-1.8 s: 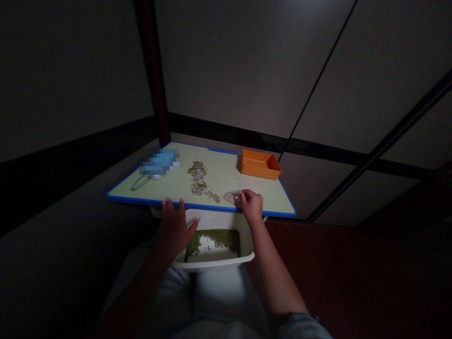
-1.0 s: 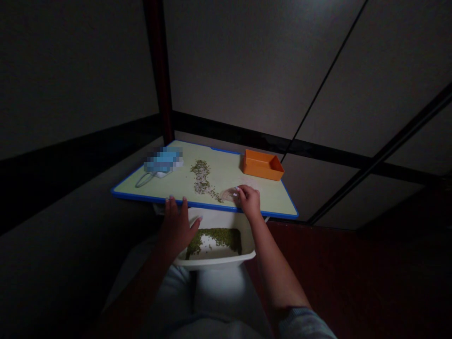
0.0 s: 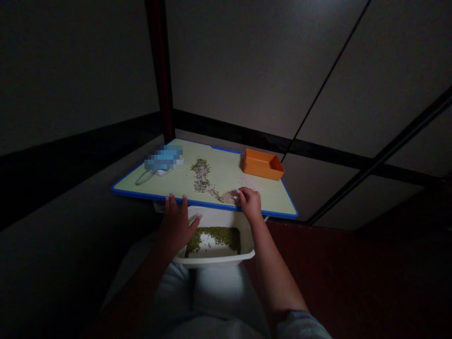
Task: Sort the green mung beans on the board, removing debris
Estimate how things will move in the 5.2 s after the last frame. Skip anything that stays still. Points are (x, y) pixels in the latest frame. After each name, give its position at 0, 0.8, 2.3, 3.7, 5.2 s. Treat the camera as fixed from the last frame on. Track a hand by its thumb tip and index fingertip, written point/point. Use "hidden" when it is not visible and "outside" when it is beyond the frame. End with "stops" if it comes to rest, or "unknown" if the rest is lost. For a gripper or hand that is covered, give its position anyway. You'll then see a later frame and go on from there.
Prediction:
right hand: (238, 191)/(236, 194) (239, 191)/(236, 194) (233, 190)/(231, 192) (233, 191)/(231, 195) (228, 191)/(226, 193)

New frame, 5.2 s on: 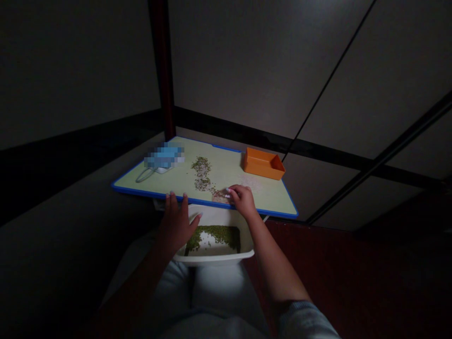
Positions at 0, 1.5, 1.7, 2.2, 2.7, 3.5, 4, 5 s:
clear plastic scraper: (222, 196) (232, 196) (232, 196) (229, 198) (227, 196) (235, 193) stops
right hand: (229, 190)/(226, 192) (240, 190)/(237, 193) (240, 191)/(237, 194) (236, 192)/(234, 195) (235, 191)/(233, 195) (245, 190)/(243, 192) stops

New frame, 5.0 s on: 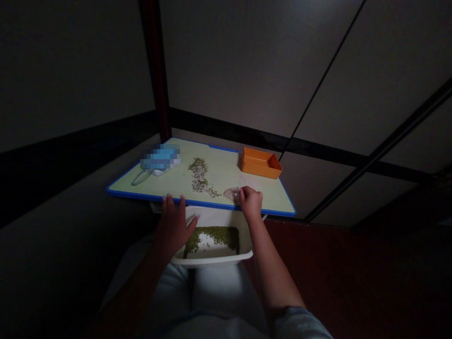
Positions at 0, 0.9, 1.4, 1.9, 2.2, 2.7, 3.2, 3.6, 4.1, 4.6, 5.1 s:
clear plastic scraper: (232, 194) (236, 190) (245, 190) (239, 190) (236, 192) (236, 196) (230, 189) (207, 182) (209, 195) (211, 191) (204, 187)
left hand: (196, 216)/(183, 198) (196, 216)/(182, 198) (196, 216)/(183, 198) (194, 216)/(183, 198) (191, 215)/(181, 198) (189, 219)/(179, 203) (197, 217)/(185, 197) (196, 216)/(181, 197) (195, 217)/(180, 198) (196, 220)/(180, 198) (182, 196)/(175, 185)
right hand: (240, 190)/(239, 193) (246, 187)/(244, 190) (254, 186)/(254, 191) (248, 189)/(246, 191) (244, 190)/(243, 192) (243, 194)/(243, 196) (241, 185)/(239, 187) (216, 175)/(214, 178) (214, 188)/(215, 189) (218, 187)/(218, 188) (215, 183)/(213, 185)

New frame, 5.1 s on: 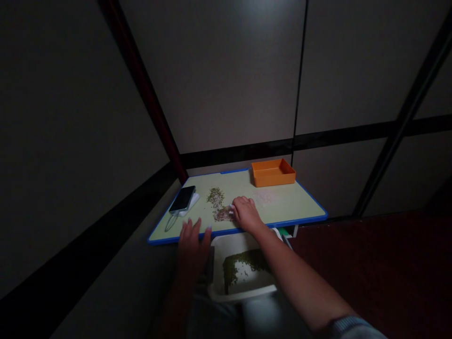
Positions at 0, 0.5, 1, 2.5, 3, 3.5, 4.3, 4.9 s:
clear plastic scraper: (225, 214) (226, 212) (241, 200) (240, 208) (251, 207) (248, 208) stops
left hand: (207, 228)/(200, 219) (179, 184)/(180, 183) (221, 229)/(206, 218) (229, 240)/(214, 222) stops
right hand: (233, 207)/(233, 208) (235, 206)/(233, 208) (249, 196)/(248, 199) (248, 199)/(247, 202) (258, 203)/(254, 203) (250, 202)/(251, 203) (248, 205)/(251, 207) (247, 205)/(249, 207)

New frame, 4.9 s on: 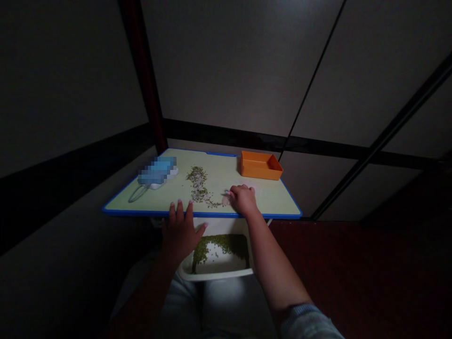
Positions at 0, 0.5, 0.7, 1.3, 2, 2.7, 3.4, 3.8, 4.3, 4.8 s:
right hand: (229, 193)/(230, 195) (230, 194)/(230, 198) (227, 197)/(227, 199) (227, 197)/(227, 201) (228, 195)/(229, 200) (228, 194)/(232, 198) (234, 192)/(237, 197) (235, 190)/(238, 195) (234, 188)/(238, 194) (239, 186)/(241, 193)

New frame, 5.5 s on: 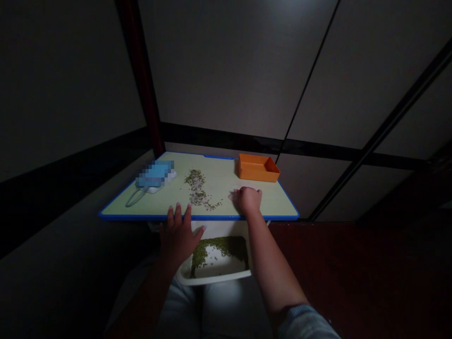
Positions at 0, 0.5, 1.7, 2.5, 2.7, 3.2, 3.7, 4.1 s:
clear plastic scraper: (234, 197) (222, 195) (229, 205) stops
right hand: (237, 190)/(240, 196) (223, 190)/(225, 192) (228, 199)/(228, 203) (232, 197)/(234, 202) (231, 197)/(232, 202) (227, 199)/(228, 203) (227, 199)/(227, 204) (231, 197)/(232, 202)

